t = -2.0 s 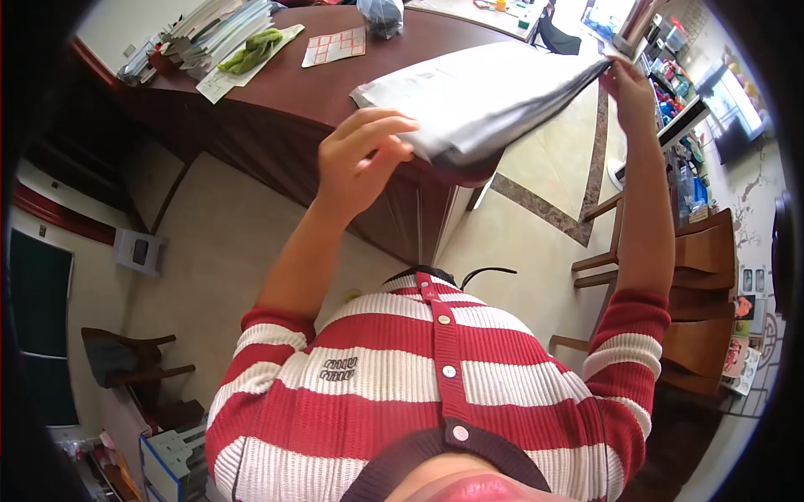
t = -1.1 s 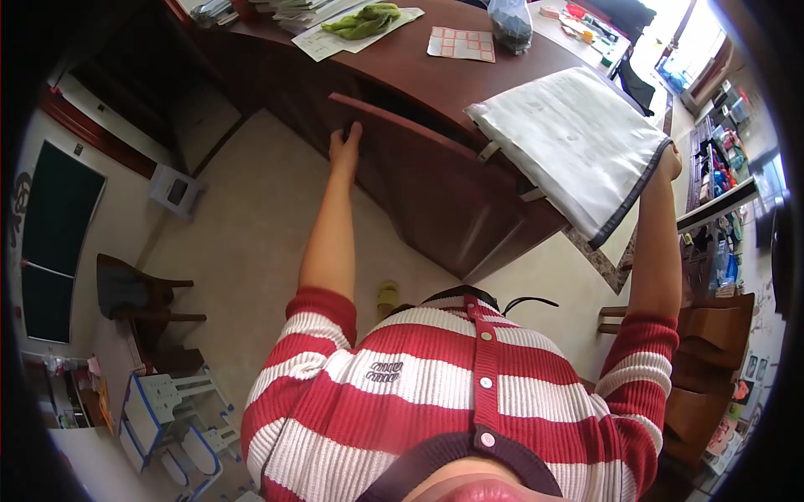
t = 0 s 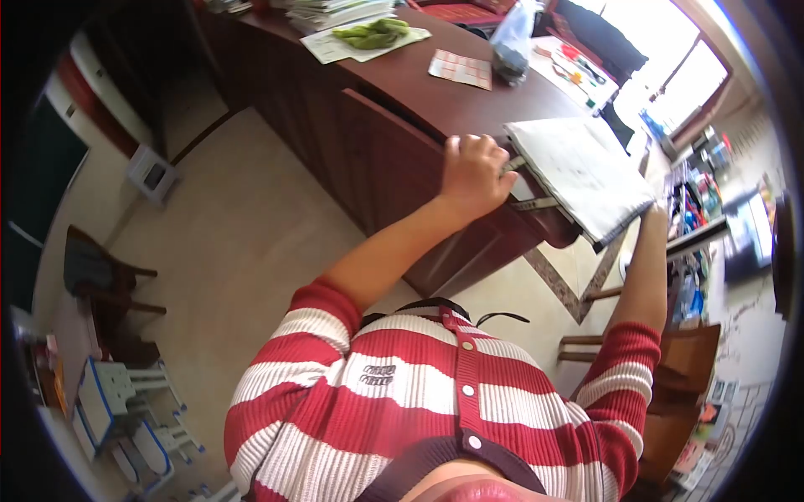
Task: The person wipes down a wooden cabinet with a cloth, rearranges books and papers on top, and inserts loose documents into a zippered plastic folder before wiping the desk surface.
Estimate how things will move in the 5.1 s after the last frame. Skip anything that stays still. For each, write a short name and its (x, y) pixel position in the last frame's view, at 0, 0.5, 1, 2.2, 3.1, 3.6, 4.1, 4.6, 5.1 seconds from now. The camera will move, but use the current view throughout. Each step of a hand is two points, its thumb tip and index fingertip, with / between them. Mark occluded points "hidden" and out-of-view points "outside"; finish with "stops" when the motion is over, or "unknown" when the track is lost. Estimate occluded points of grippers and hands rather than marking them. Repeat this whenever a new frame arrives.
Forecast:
zippered plastic document folder: (580, 173) (571, 171) (575, 174) (575, 185) (503, 158) (519, 174) (526, 176) (548, 186) (477, 158)
dark wooden cabinet door: (404, 169) (404, 169) (409, 196) hidden (393, 219) stops
left hand: (515, 173)/(500, 157) (499, 179)/(489, 176) (351, 115)/(348, 123) outside (660, 347)/(703, 303) (598, 159)/(601, 153) (601, 165)/(603, 165) (596, 149)/(598, 148) (431, 134)/(440, 118)
right hand: (672, 149)/(657, 137) (668, 147)/(650, 135) (597, 217)/(617, 192) (504, 237)/(525, 214) (609, 161)/(607, 159) (608, 168)/(609, 168) (616, 176)/(615, 177) (544, 269)/(530, 264) (486, 231)/(486, 218)

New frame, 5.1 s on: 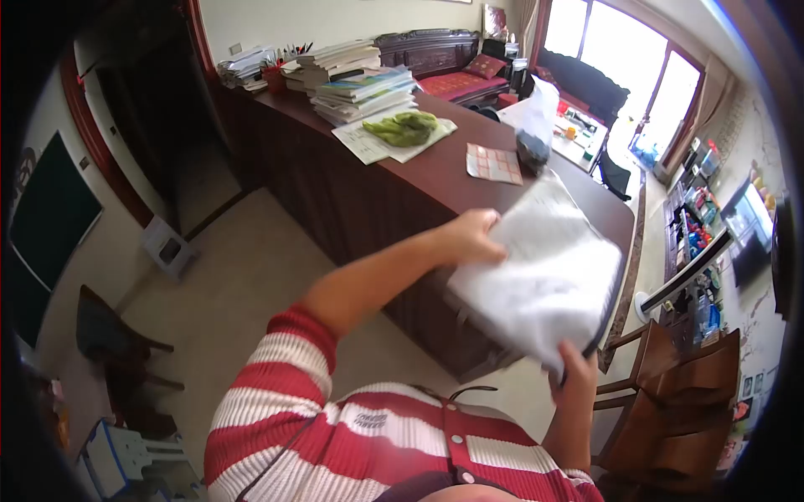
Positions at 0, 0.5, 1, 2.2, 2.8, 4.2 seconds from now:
zippered plastic document folder: (543, 276) (251, 174) (198, 77) (300, 56) (317, 63) (293, 60)
green cleaning cloth: (402, 127) (402, 127) (402, 127) (402, 127) (402, 127) (445, 161)
left hand: (501, 256)/(501, 235) (231, 238)/(247, 222) (175, 111)/(184, 110) (287, 48)/(289, 51) (299, 65)/(302, 65) (356, 155)/(378, 134)
right hand: (557, 341)/(553, 327) (277, 255)/(286, 224) (320, 110)/(316, 98) (267, 85)/(275, 74) (260, 86)/(268, 76) (438, 137)/(453, 138)

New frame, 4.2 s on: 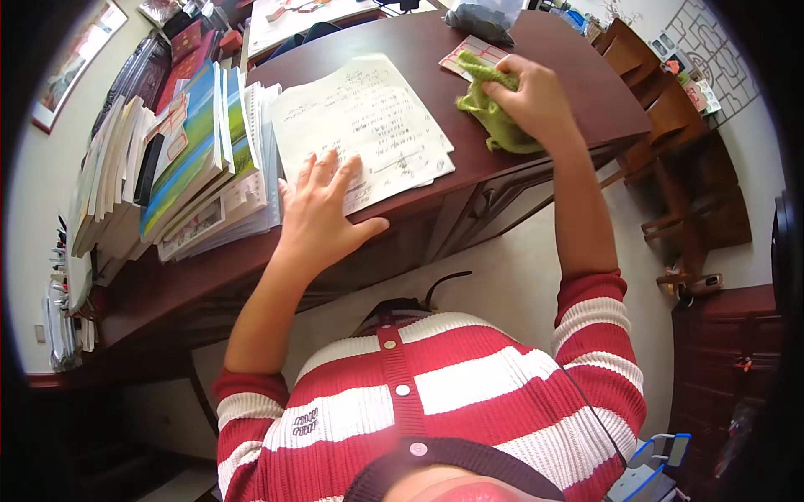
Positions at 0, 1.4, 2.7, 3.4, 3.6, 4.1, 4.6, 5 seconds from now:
green cleaning cloth: (496, 107) (295, 62) (424, 163) (438, 172) (593, 116) (628, 93) stops
handwritten paper sheets: (361, 132) (116, 298) (106, 282) (325, 237) (390, 190) (401, 146) stops
red-bordered label sheet: (470, 55) (470, 55) (470, 55) (470, 55) (470, 55) (470, 55) (495, 69) (513, 113)
left hand: (373, 223)/(353, 162) (163, 350)/(150, 337) (149, 362)/(123, 342) (286, 335)/(257, 307) (355, 271)/(361, 239) (487, 94)/(441, 57) (463, 76)/(449, 60) (432, 52)/(431, 45)
right hand: (488, 84)/(496, 71) (293, 54)/(292, 51) (440, 193)/(427, 170) (424, 198)/(430, 179) (590, 120)/(587, 116) (632, 92)/(632, 91) stops

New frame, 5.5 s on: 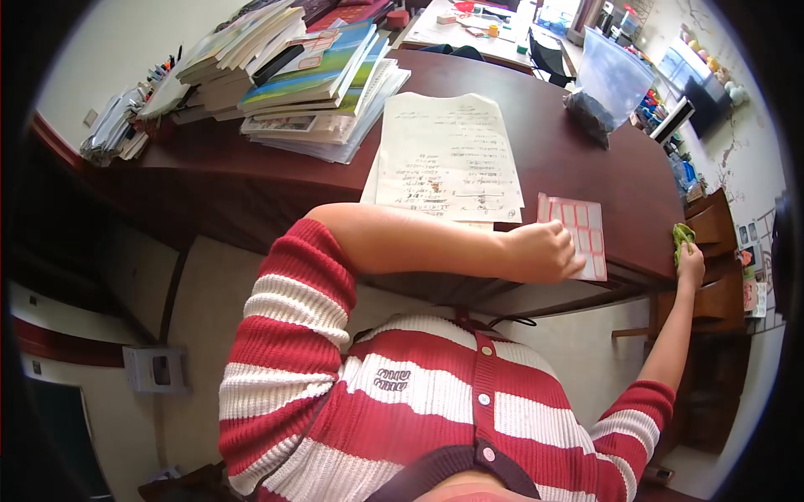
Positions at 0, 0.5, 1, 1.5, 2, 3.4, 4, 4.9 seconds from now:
green cleaning cloth: (683, 238) (681, 240) (677, 243) (645, 200) (670, 224) (659, 147) (684, 199) (668, 216)
red-bordered label sheet: (574, 235) (339, 45) hidden hidden hidden hidden hidden hidden
clear zip bag with dark contents: (605, 88) (605, 88) (605, 88) (605, 88) (585, 103) (437, 141) (422, 147) (416, 156)
left hand: (554, 269)/(580, 249) (338, 54)/(347, 44) (375, 63)/(349, 35) (443, 236)/(485, 167) (601, 96)/(554, 47) (412, 135)/(392, 116) (392, 134)/(380, 119) (378, 140)/(358, 133)
right hand: (685, 242)/(691, 242) (685, 241)/(691, 242) (669, 235)/(673, 239) (628, 204)/(629, 199) (666, 225)/(669, 217) (657, 145)/(658, 148) (672, 203)/(670, 193) (662, 230)/(662, 209)

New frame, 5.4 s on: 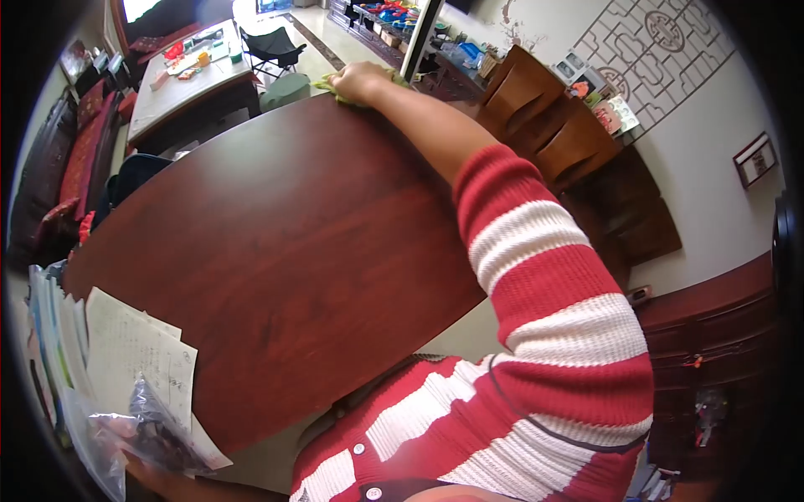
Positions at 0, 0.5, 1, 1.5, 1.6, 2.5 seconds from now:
green cleaning cloth: (345, 85) (474, 172) (478, 267) (239, 367) (272, 314) (249, 246)
clear zip bag with dark contents: (132, 437) (131, 434) (137, 448) (113, 491) hidden (88, 284)
right hand: (331, 82)/(348, 80) (466, 160)/(473, 158) (444, 284)/(460, 262) (267, 395)/(249, 374) (282, 351)/(268, 321) (237, 269)/(231, 232)

